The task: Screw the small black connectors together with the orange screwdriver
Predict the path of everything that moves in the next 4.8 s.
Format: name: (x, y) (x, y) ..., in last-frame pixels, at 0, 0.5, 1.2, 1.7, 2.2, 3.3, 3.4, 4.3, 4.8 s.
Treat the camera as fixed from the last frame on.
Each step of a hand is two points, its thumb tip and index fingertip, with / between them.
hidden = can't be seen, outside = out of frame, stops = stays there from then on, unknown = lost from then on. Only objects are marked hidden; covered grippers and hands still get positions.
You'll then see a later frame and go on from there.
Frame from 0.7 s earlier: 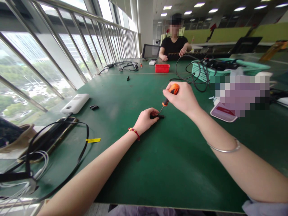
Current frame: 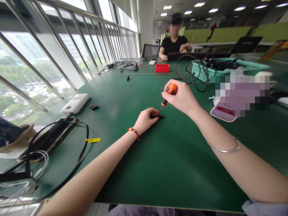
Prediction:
orange and black screwdriver: (167, 98) (168, 99) (168, 99) (166, 98) (165, 98) (163, 95) (162, 95) (166, 97) (166, 97)
right hand: (163, 95)/(167, 94) (165, 95)/(168, 96) (159, 92)/(167, 96) (160, 95)/(164, 94) (161, 97)/(163, 94) (159, 91)/(161, 89) (155, 91)/(160, 92) (158, 89)/(165, 92) (161, 90)/(166, 92)

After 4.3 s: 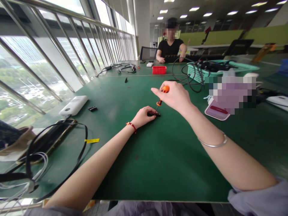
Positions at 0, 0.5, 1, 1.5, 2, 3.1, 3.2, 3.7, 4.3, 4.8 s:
right hand: (154, 91)/(161, 93) (157, 91)/(162, 93) (156, 92)/(160, 90) (155, 91)/(160, 92) (154, 91)/(160, 93) (155, 92)/(160, 87) (154, 91)/(160, 88) (153, 91)/(160, 91) (154, 93)/(158, 92) (154, 94)/(157, 89)

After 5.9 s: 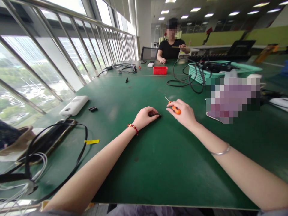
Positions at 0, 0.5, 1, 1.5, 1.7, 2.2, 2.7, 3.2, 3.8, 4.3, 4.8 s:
orange and black screwdriver: (173, 107) (165, 113) (165, 114) (165, 114) (165, 114) (166, 113) stops
small black connector: (156, 115) (156, 116) (156, 116) (156, 116) (156, 116) (156, 115) (156, 117) (157, 117) (140, 115) (110, 121) (110, 122)
left hand: (159, 116)/(158, 115) (158, 117)/(159, 116) (158, 116)/(159, 116) (159, 117)/(159, 117) (159, 117)/(159, 117) (158, 117)/(158, 116) (158, 121)/(158, 119) (159, 120)/(158, 119) (140, 118)/(139, 119) (108, 120)/(106, 122) (109, 121)/(106, 122)
right hand: (168, 109)/(168, 108) (162, 118)/(161, 115) (162, 118)/(161, 116) (162, 118)/(161, 116) (162, 119)/(161, 116) (162, 118)/(162, 115) (163, 119)/(162, 116) (163, 119)/(162, 116) (165, 117)/(164, 115) stops

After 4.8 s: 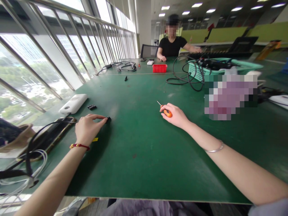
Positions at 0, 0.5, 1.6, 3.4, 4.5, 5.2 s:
orange and black screwdriver: (165, 111) (165, 111) (179, 100) (171, 96) stops
small black connector: (108, 119) (108, 119) (156, 118) stops
left hand: (107, 118)/(104, 120) (107, 119)/(104, 120) (157, 120)/(157, 118) stops
right hand: (163, 115)/(161, 113) (163, 115)/(161, 114) (171, 96)/(177, 101) (162, 91)/(170, 91) (164, 90)/(169, 95) (165, 93)/(168, 93)

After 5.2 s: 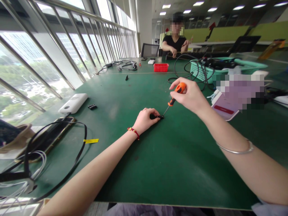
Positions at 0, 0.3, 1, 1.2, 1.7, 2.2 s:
orange and black screwdriver: (175, 97) (176, 97) (170, 93) stops
right hand: (170, 93)/(172, 93) (169, 91)/(174, 94) (164, 90)/(168, 91) (164, 87)/(170, 93) (166, 88)/(170, 92) (166, 91)/(168, 91)

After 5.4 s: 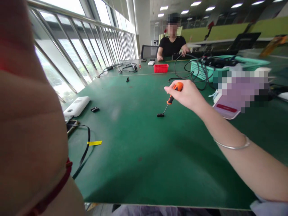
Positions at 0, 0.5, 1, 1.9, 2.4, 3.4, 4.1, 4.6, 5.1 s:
orange and black screwdriver: (173, 95) (173, 97) (173, 96) (172, 95) (171, 94) (167, 95) (167, 97) stops
right hand: (166, 90)/(171, 94) (165, 90)/(170, 94) (164, 89)/(170, 93) (165, 89)/(169, 93) (167, 89)/(173, 93) (164, 90)/(168, 95) (162, 92)/(166, 96) (161, 93)/(164, 95) (159, 94)/(164, 95)

